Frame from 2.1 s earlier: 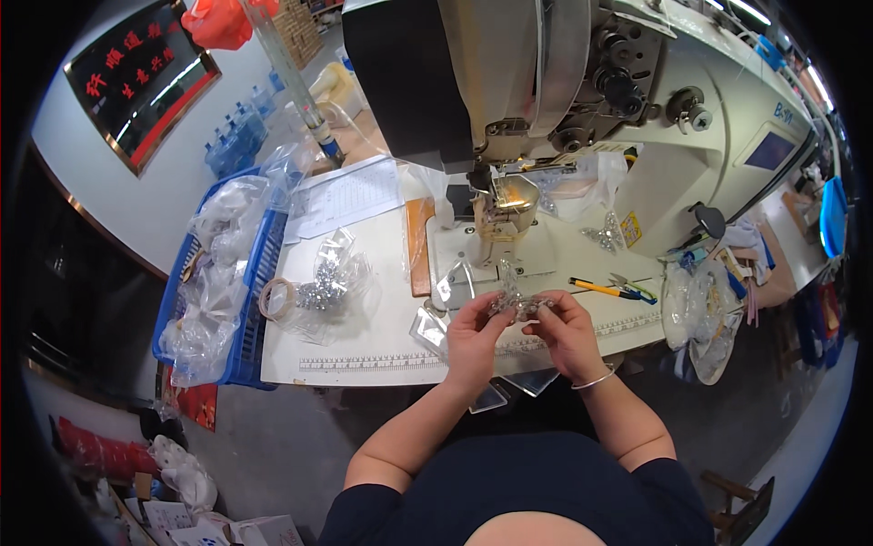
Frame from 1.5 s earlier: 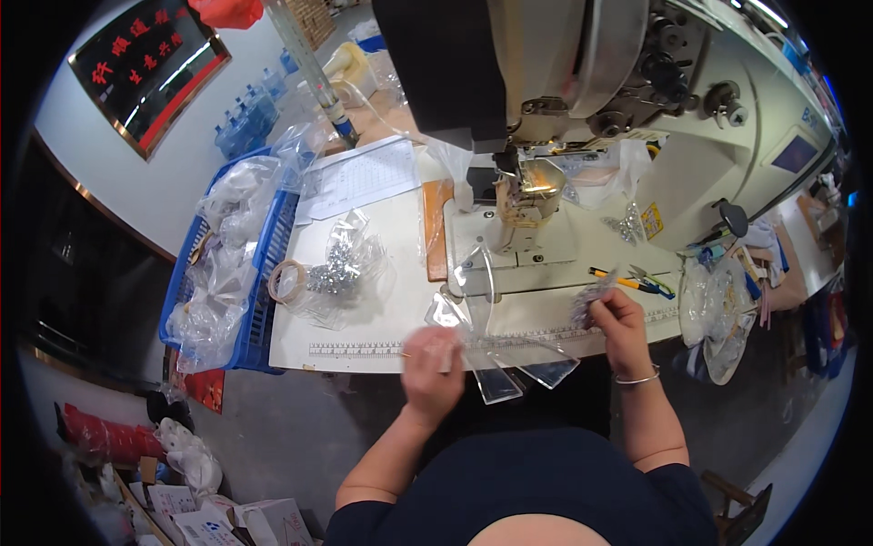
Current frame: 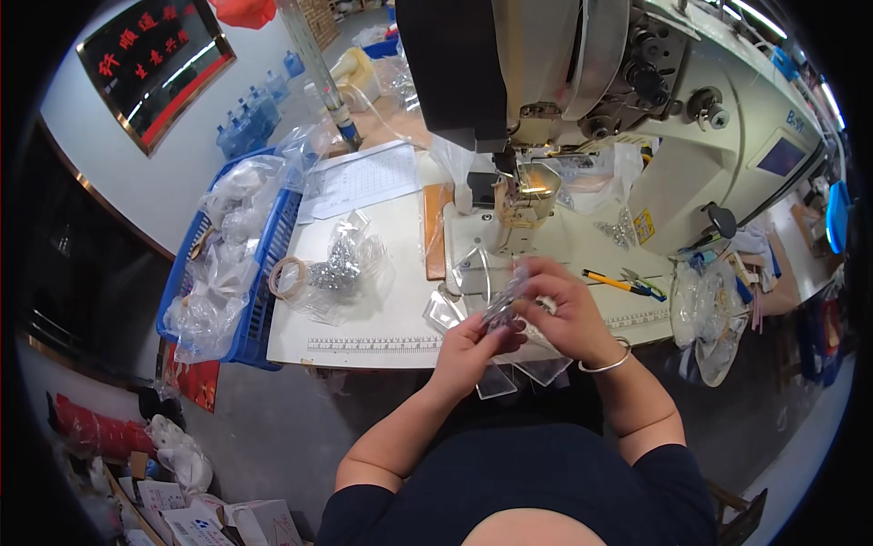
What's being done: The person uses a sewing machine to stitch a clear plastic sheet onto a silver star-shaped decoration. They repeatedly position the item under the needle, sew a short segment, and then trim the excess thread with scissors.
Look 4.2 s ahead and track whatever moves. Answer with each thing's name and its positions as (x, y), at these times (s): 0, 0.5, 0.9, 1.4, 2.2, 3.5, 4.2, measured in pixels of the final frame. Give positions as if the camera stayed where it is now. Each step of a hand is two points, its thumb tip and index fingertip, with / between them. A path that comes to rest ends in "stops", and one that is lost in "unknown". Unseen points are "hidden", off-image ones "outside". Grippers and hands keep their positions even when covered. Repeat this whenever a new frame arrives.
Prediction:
silver rhinestone decoration: (506, 302) (517, 303) (524, 316) stops
clear plastic sheet: (502, 337) (544, 365) (548, 352) (541, 357) (541, 359) (526, 345) (526, 345)
left hand: (507, 332)/(513, 311) (516, 334)/(519, 322) (502, 328)/(500, 318) stops
right hand: (520, 302)/(527, 294) (521, 320)/(520, 323) (531, 329)/(530, 327) (522, 330)/(518, 332) (519, 332)/(517, 333) (521, 331)/(517, 332) (523, 326)/(517, 326)

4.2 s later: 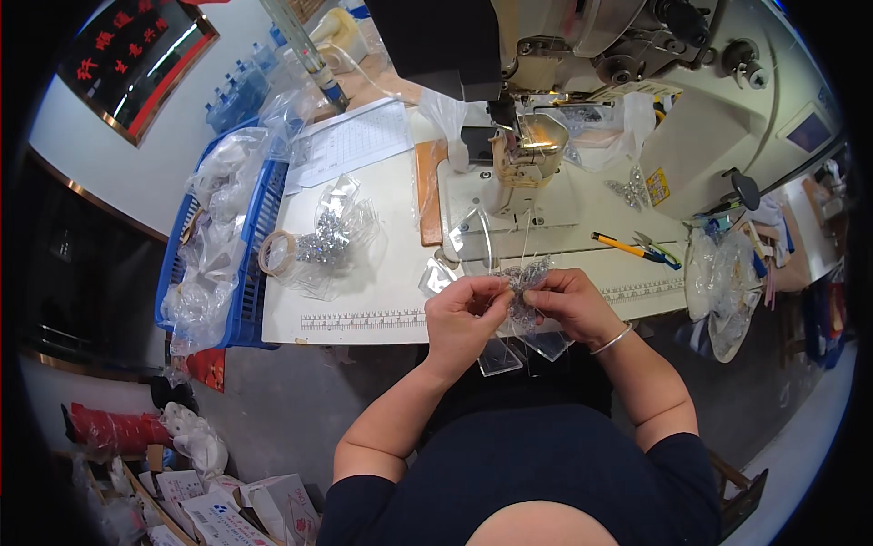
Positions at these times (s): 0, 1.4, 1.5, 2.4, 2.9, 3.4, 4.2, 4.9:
silver rhinestone decoration: (524, 287) (516, 277) (510, 279) (492, 284) (497, 295) (495, 297) (496, 295) (486, 286)
clear plastic sheet: (531, 318) (522, 312) (518, 312) (513, 317) (511, 321) (510, 322) (510, 320) (508, 313)
right hand: (527, 297)/(521, 297) (518, 288)/(518, 291) (516, 291)/(516, 292) (509, 286)/(515, 277) (519, 265)/(524, 260) (518, 266)/(526, 259) (516, 271)/(525, 265) (500, 279)/(507, 274)

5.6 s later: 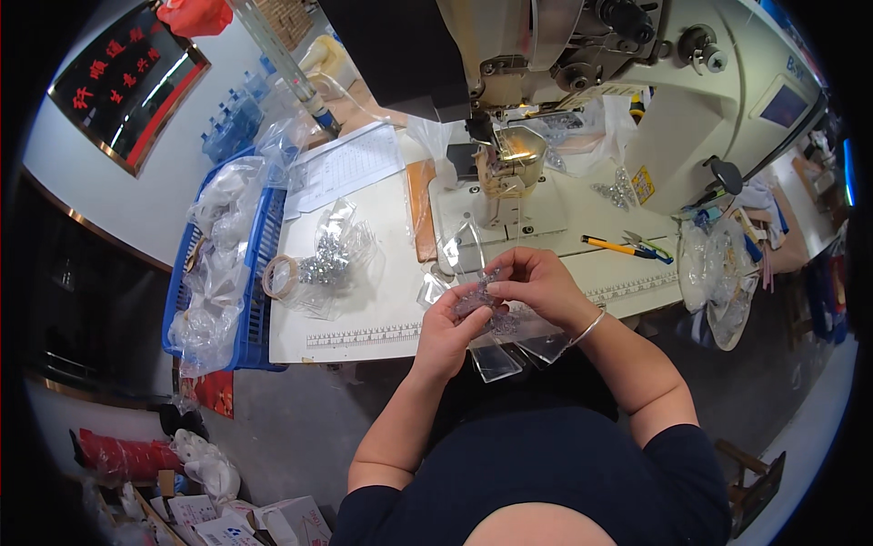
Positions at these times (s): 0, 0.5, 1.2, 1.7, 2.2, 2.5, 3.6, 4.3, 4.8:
silver rhinestone decoration: (480, 293) (464, 289) (462, 303) (462, 306) (459, 302) (472, 307) (490, 312) (502, 215) (487, 199)
clear plastic sheet: (514, 321) (503, 323) (498, 326) (497, 328) (495, 328) (504, 328) (485, 342) (477, 261) (469, 246)
left hand: (488, 310)/(485, 286) (469, 299)/(459, 276) (460, 306)/(463, 289) (448, 310)/(464, 289) (465, 308)/(464, 286) (478, 318)/(471, 286) (493, 315)/(502, 286) (487, 211)/(491, 218) (480, 198)/(481, 202)
right hand: (493, 291)/(489, 274) (501, 289)/(504, 302) (490, 309)/(497, 303) (492, 312)/(501, 304) (490, 313)/(500, 300) (488, 312)/(492, 299) (510, 305)/(518, 297) (527, 212)/(535, 213) (521, 209)/(537, 214)

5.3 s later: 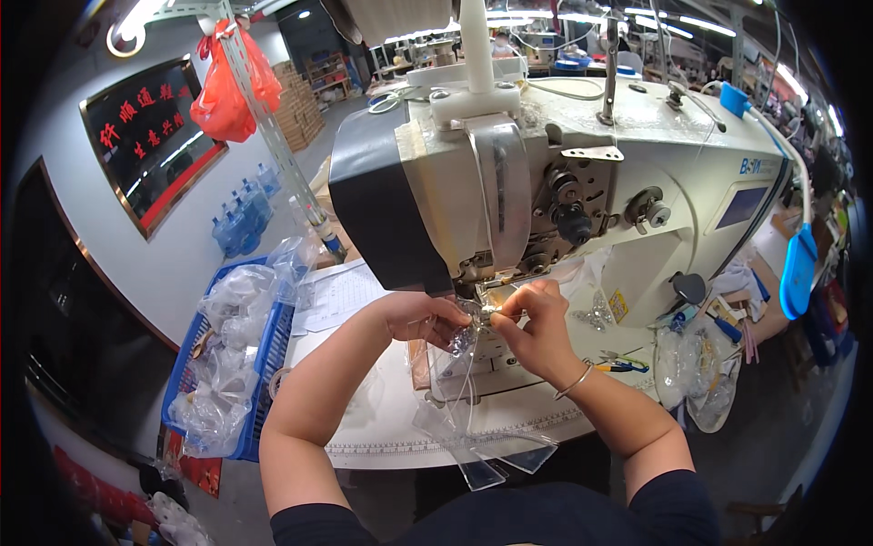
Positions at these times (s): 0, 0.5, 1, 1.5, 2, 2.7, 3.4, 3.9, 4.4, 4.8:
silver rhinestone decoration: (468, 330) (464, 320) (462, 322) (462, 319) (463, 319) (479, 386) (467, 411) (464, 407) (470, 424) (472, 422)
clear plastic sheet: (454, 366) (450, 353) (448, 355) (445, 353) (448, 355) (468, 414) (467, 432) (466, 431) (473, 441) (474, 440)
thread snips: (625, 362) (625, 362) (625, 362) (625, 362) (625, 362) (625, 362) (607, 363) (630, 331) (484, 407) (487, 408)
left hand: (466, 317)/(466, 318) (462, 271)/(471, 280) (456, 275)/(465, 282) (458, 274)/(465, 278) (459, 278)/(466, 281) (471, 393)/(482, 375) (464, 421)/(462, 400) (462, 419)/(461, 400) (473, 430)/(470, 412) (472, 432)/(469, 415)
right hand: (498, 321)/(511, 321) (500, 306)/(502, 301) (499, 312)/(503, 309) (501, 307)/(507, 307) (501, 302)/(506, 299) (511, 385)/(515, 378) (606, 376)/(604, 363) (636, 342)/(635, 330) (501, 418)/(497, 402) (502, 418)/(499, 403)

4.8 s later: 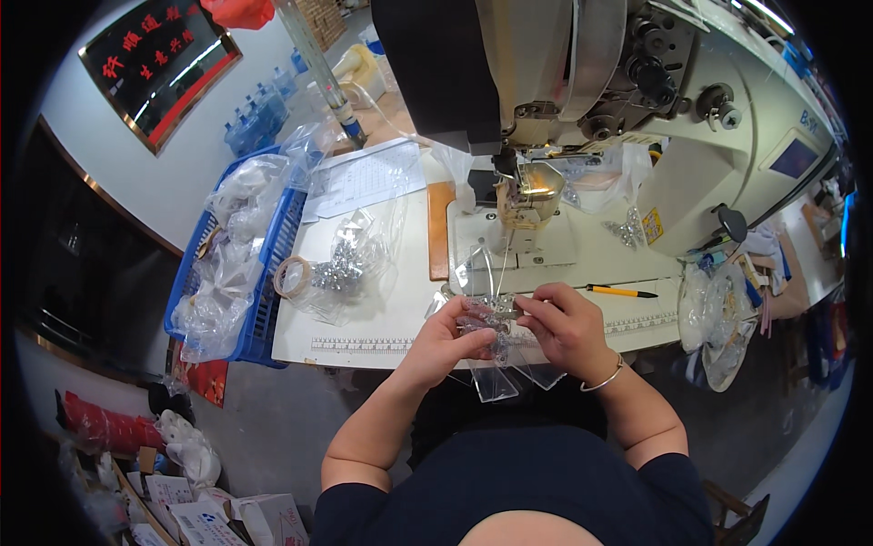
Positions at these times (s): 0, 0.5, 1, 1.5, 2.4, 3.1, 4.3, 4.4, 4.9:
silver rhinestone decoration: (491, 322) (488, 322) (493, 329) (491, 334) (499, 356) (499, 356) (460, 302) (468, 301) (471, 302)
clear plastic sheet: (491, 343) (501, 333) (505, 347) (503, 355) (501, 383) (500, 387) (466, 280) (473, 279) (483, 284)
thread snips: (510, 306) (571, 305) (524, 331) (519, 335) (511, 361) (516, 358) (540, 294) (537, 297) (548, 278)
left hand: (491, 333)/(488, 314) (483, 335)/(480, 314) (466, 336)/(480, 333) (468, 337)/(482, 333) (485, 351)/(495, 346) (484, 349)/(490, 346) (457, 315)/(440, 282) (462, 315)/(444, 283) (467, 314)/(455, 282)
right hand: (524, 320)/(525, 302) (571, 314)/(577, 297) (539, 344)/(538, 329) (526, 348)/(525, 331) (533, 363)/(529, 349) (533, 357)/(531, 336) (527, 296)/(543, 292) (515, 311)/(531, 304) (511, 288)/(517, 288)

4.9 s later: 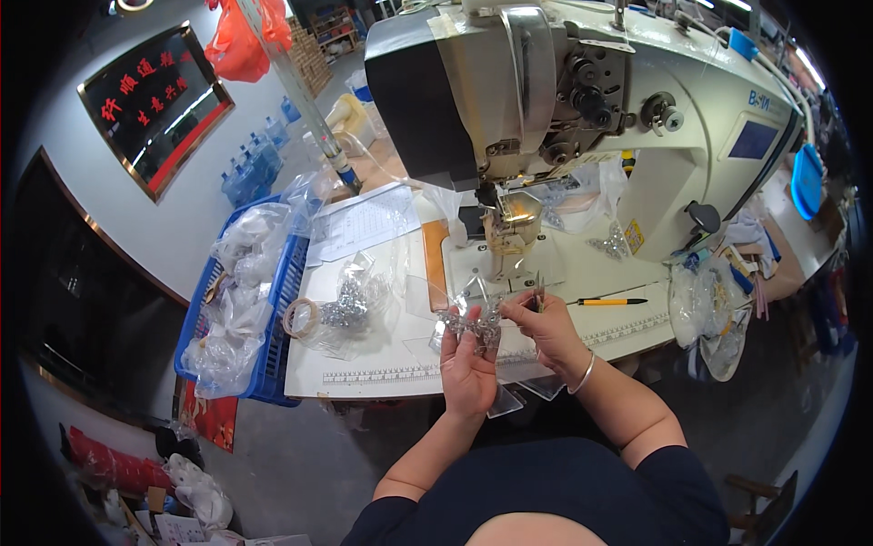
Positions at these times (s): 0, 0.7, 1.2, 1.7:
silver rhinestone decoration: (471, 325) (477, 332) (488, 327) (497, 341)
clear plastic sheet: (480, 307) (490, 313) (497, 311) (493, 332)
thread snips: (537, 293) (541, 295) (597, 274) (597, 274)
left hand: (468, 336)/(454, 308) (468, 343)/(461, 314) (485, 340)/(477, 309) (465, 331)/(491, 315)
right hand: (505, 307)/(511, 308) (516, 308)/(515, 299) (527, 304)/(526, 281) (487, 319)/(486, 304)

